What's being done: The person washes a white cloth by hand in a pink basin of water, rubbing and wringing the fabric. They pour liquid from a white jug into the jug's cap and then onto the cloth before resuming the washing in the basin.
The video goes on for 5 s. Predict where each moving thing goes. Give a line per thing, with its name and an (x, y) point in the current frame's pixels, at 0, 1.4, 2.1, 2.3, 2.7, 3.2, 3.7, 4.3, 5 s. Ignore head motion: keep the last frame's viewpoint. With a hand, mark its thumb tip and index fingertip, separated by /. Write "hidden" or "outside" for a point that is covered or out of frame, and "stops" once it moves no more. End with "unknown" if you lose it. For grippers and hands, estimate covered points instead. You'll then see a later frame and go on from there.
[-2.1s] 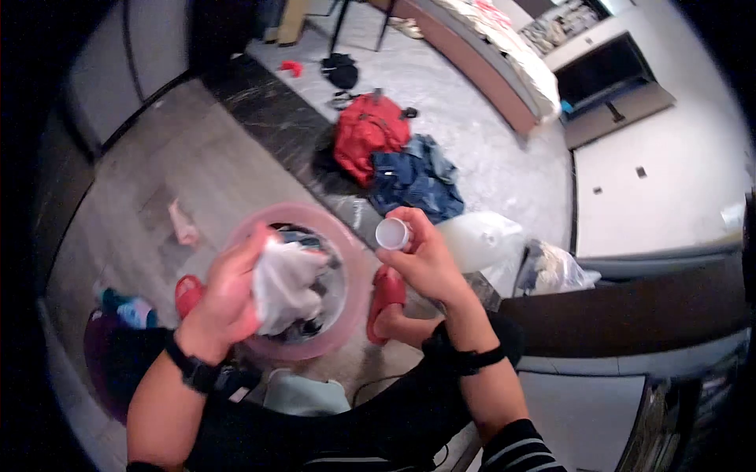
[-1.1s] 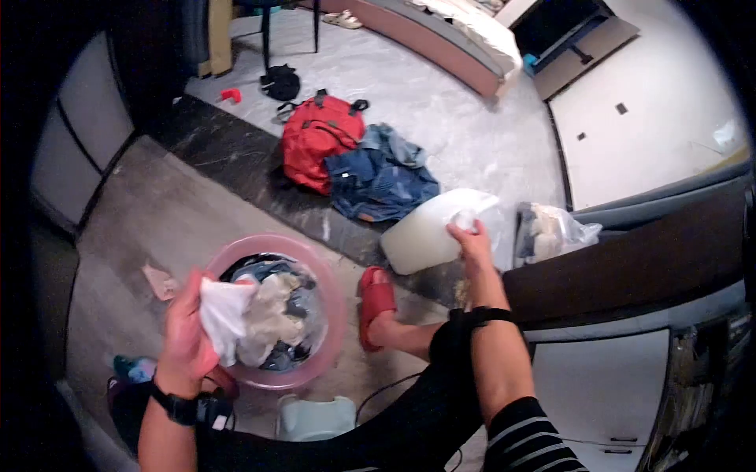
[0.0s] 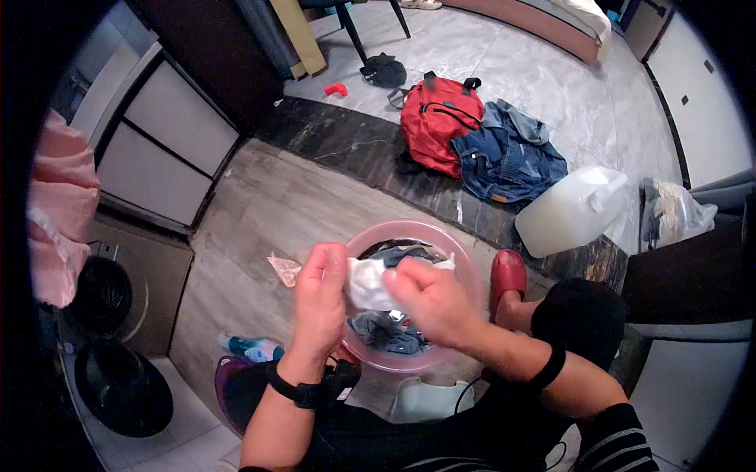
white cloth: (371, 284) (381, 297) (397, 307) (422, 272) (426, 271) (426, 273) (427, 273) (388, 310) (406, 274)
left hand: (332, 247)/(353, 258) (362, 241)/(372, 235) (364, 246)/(379, 236) (358, 248)/(374, 240) (369, 246)/(381, 240) (368, 244)/(382, 238) (364, 252)/(379, 245) (380, 250)/(393, 245) (397, 280)/(391, 247)
right hand: (387, 280)/(393, 292) (366, 262)/(378, 260) (372, 266)/(385, 268) (368, 283)/(381, 290) (368, 293)/(381, 293) (366, 294)/(382, 299) (368, 304)/(383, 304) (381, 273)/(395, 279) (420, 231)/(404, 249)

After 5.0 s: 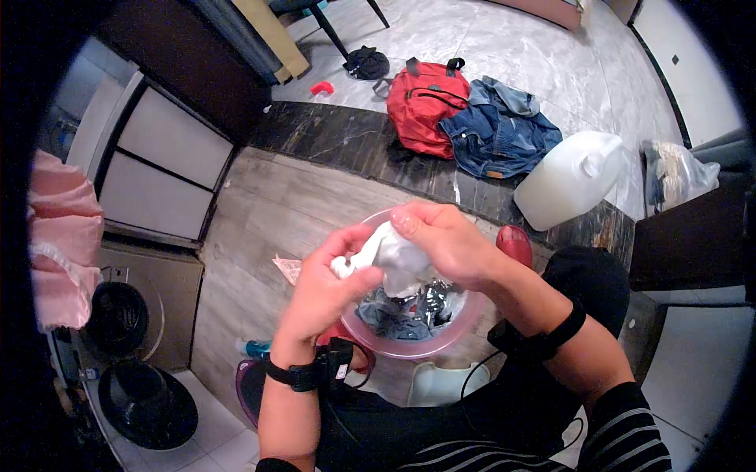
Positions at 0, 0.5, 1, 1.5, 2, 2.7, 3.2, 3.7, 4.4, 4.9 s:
white cloth: (390, 257) (352, 252) (340, 255) (337, 255) (335, 255) (374, 243) (409, 256) (406, 253) (398, 254) (390, 251)
left hand: (379, 264)/(372, 233) (316, 239)/(323, 219) (267, 245)/(266, 239) (219, 255)/(220, 244) (275, 250)/(278, 242) (308, 258)/(311, 251) (380, 271)/(382, 255) (360, 275)/(359, 274) (359, 274)/(352, 272) (338, 269)/(337, 266)
right hand: (397, 214)/(388, 234) (392, 276)/(366, 241) (375, 285)/(376, 249) (396, 232)/(395, 238) (371, 252)/(385, 262) (421, 190)/(421, 208) (429, 183)/(415, 200) (435, 179)/(398, 202) (443, 167)/(432, 179) (415, 206)/(427, 199)

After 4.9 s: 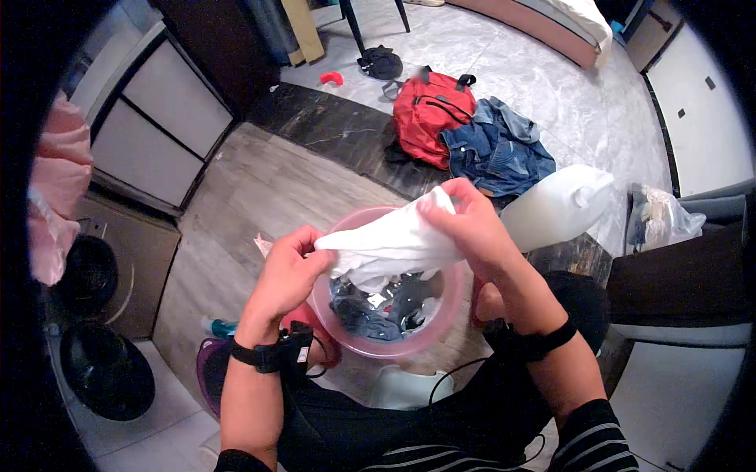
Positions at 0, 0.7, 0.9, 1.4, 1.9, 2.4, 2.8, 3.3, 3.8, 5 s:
white cloth: (387, 244) (385, 254) (381, 242) (378, 264) (375, 272) (371, 250) (396, 271) (382, 285) (377, 282) (391, 266)
large white plastic jug: (558, 206) (558, 206) (558, 206) (558, 206) (558, 206) (558, 206) (558, 206) (558, 206) (558, 206) (586, 202)
left hand: (332, 254)/(330, 252) (337, 259)/(329, 260) (321, 220)/(335, 223) (354, 210)/(384, 221) (350, 218)/(384, 223) (325, 221)/(346, 211) (389, 276)/(398, 258) (366, 261)/(372, 247) (357, 257)/(365, 245) (584, 206)/(577, 183)
right hand: (421, 204)/(430, 200) (428, 215)/(443, 226) (425, 201)/(429, 225) (377, 213)/(383, 225) (369, 215)/(376, 226) (412, 186)/(394, 204) (420, 205)/(410, 218) (490, 184)/(481, 193) (618, 148)/(606, 147) (599, 169)/(592, 176)

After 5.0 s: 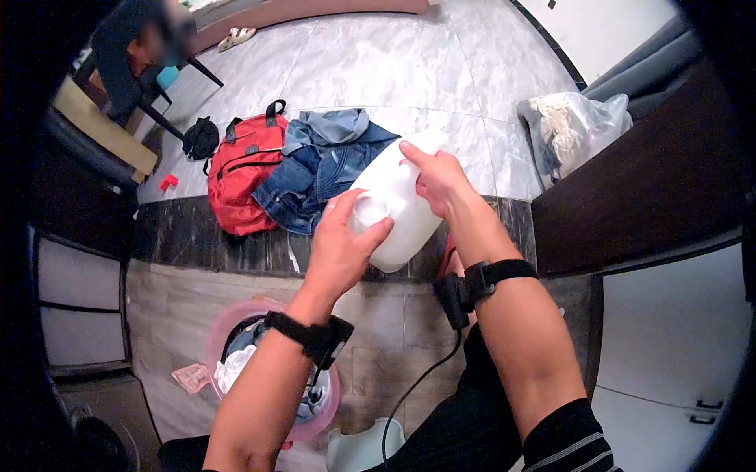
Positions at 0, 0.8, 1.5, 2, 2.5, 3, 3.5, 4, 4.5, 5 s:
white cloth: (235, 369) (235, 369) (235, 369) (235, 369) (235, 369) (235, 369) (235, 369) (235, 369) (235, 369) (249, 380)
small translucent jug cap: (370, 210) (374, 239) (382, 228) (311, 280) (288, 309) (287, 314) (298, 298) (260, 328) (155, 414) (150, 428)
large white plastic jug: (399, 203) (407, 193) (418, 182) (386, 204) (363, 229) (354, 241) (392, 205) (421, 189) stops
left hand: (383, 223)/(362, 194) (391, 240)/(391, 230) (398, 243)/(381, 204) (331, 293)/(321, 268) (310, 314)/(295, 292) (308, 321)/(292, 299) (321, 306)/(302, 279) (286, 338)/(268, 309) (180, 419)/(162, 388) (171, 433)/(150, 412)
right hand: (403, 142)/(404, 155) (418, 138)/(415, 146) (431, 129)/(429, 135) (376, 166)/(382, 162) (325, 218)/(341, 207) (307, 242)/(326, 234) (380, 158)/(384, 161) (454, 126)/(441, 136) (250, 219)/(264, 199) (255, 377)/(263, 361)

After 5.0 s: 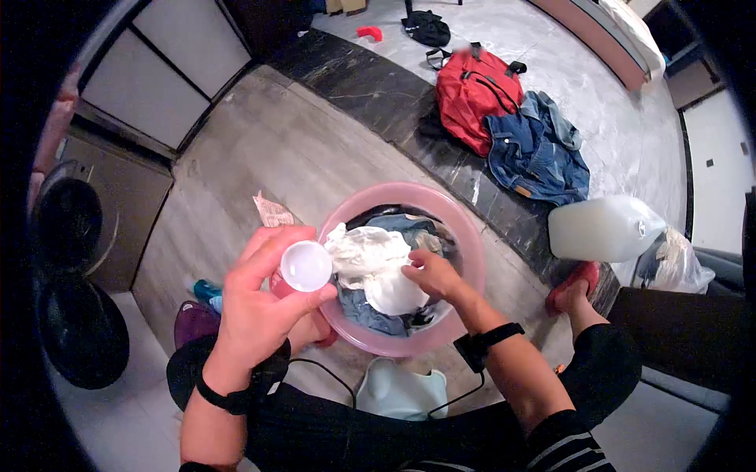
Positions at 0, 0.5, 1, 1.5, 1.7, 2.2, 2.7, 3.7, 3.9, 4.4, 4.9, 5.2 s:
white cloth: (378, 267) (375, 266) (380, 273) (380, 273) (380, 273) (380, 273) (380, 273) (380, 273) (380, 273) (373, 264) (384, 283) (401, 288)
small translucent jug cap: (306, 265) (304, 258) (324, 272) (337, 285) (344, 280) (421, 241) (463, 256) (501, 271) stops
left hand: (328, 290)/(310, 235) (311, 277)/(298, 231) (339, 306)/(336, 255) (347, 330)/(356, 269) (355, 322)/(360, 256) (363, 289)/(355, 238) (378, 285)/(368, 239) (381, 230)/(370, 205) (352, 222)/(344, 203) (297, 238)/(296, 209) (328, 244)/(329, 232) (381, 248)/(387, 256)
right hand: (404, 269)/(412, 257) (398, 261)/(406, 248) (349, 309)/(322, 237) (365, 310)/(335, 267) (363, 300)/(345, 256) (427, 256)/(429, 224) (422, 286)/(423, 264) (509, 258)/(521, 253) (481, 217)/(489, 209) (362, 280)/(373, 258) (386, 279)/(397, 282) (401, 296)/(412, 310)

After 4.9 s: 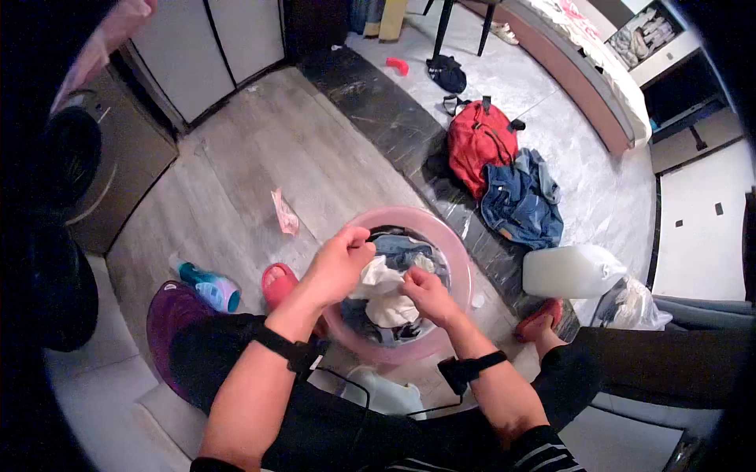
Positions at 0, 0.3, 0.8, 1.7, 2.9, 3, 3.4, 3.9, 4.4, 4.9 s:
white cloth: (389, 293) (414, 295) (438, 279) (419, 275) (426, 313) (428, 304) (439, 268) (453, 260) (472, 251) (455, 252)
left hand: (372, 245)/(366, 237) (412, 257)/(409, 266) (464, 257)/(464, 241) (433, 240)/(446, 250) (449, 247)/(460, 259) (447, 249)/(462, 262) (448, 244)/(460, 255) (460, 220)/(455, 213) (461, 221)/(455, 219) (454, 206)/(465, 209)
right hand: (401, 286)/(409, 291) (439, 292)/(445, 305) (461, 317)/(447, 298) (448, 272)/(442, 282) (465, 267)/(458, 278) (457, 279)/(453, 289) (460, 284)/(458, 289) (521, 253)/(504, 254) (552, 248)/(538, 248) (512, 266)/(500, 274)

